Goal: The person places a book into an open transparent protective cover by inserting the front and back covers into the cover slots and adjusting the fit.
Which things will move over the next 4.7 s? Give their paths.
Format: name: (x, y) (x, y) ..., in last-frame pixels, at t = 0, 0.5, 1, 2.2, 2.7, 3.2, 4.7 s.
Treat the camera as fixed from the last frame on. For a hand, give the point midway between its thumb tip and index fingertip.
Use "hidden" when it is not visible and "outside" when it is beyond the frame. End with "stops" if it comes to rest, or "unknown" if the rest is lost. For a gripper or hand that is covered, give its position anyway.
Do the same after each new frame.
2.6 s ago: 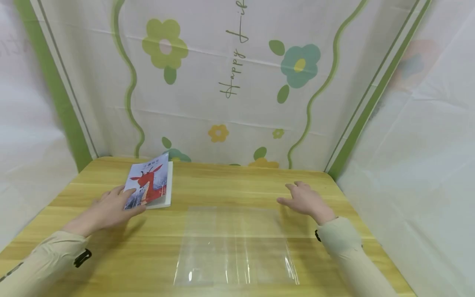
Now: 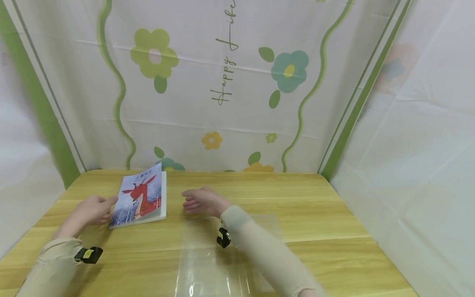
right hand: (182, 198) (172, 201) (168, 202) (165, 200) (162, 201) (157, 203) (166, 202)

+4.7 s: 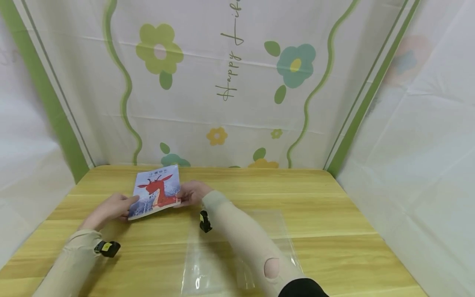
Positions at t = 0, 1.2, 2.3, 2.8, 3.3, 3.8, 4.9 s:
picture book with red deer cover: (156, 191) (158, 189) (174, 186) (178, 186) (186, 183) (196, 183) (223, 202)
left hand: (133, 206) (135, 203) (153, 203) (155, 202) (165, 196) (176, 195) (203, 215)
right hand: (172, 197) (175, 195) (191, 196) (195, 197) (204, 193) (213, 193) (241, 211)

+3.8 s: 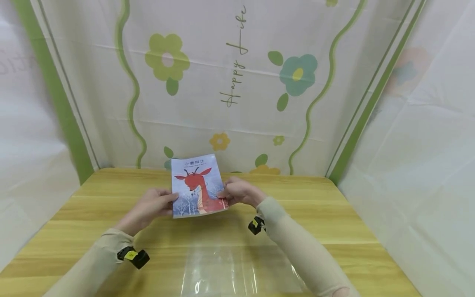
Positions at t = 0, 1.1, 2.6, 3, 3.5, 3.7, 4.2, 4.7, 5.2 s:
picture book with red deer cover: (198, 186) (225, 207) (245, 223) (254, 228) (262, 235) (265, 239) (272, 245) (271, 249) (268, 251)
left hand: (178, 198) (204, 218) (226, 234) (234, 240) (241, 251) (243, 253) (249, 261) (248, 266) (244, 266)
right hand: (215, 197) (242, 216) (262, 226) (270, 230) (279, 237) (282, 240) (288, 246) (287, 250) (285, 252)

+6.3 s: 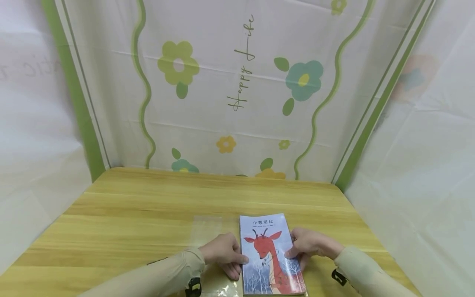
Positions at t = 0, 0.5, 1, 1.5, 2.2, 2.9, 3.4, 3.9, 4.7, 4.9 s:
left hand: (243, 268) (242, 268) (240, 265) (240, 264) (240, 266) (239, 266) (239, 270) (233, 265) (213, 249) (212, 251)
right hand: (287, 256) (288, 255) (285, 252) (288, 253) (286, 250) (277, 235) (269, 234) (262, 234) (253, 238) (250, 236)

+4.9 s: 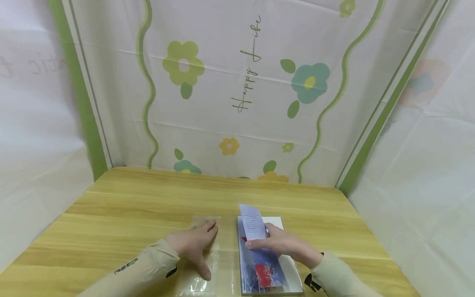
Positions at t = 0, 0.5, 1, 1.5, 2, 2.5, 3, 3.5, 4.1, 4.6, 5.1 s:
picture book with red deer cover: (265, 253) (263, 253) (260, 253) (258, 254) (257, 254) (256, 254) (255, 253) stops
right hand: (252, 240) (245, 238) (244, 242) (244, 240) (246, 241) (248, 241) (245, 240) (242, 239) (240, 241) stops

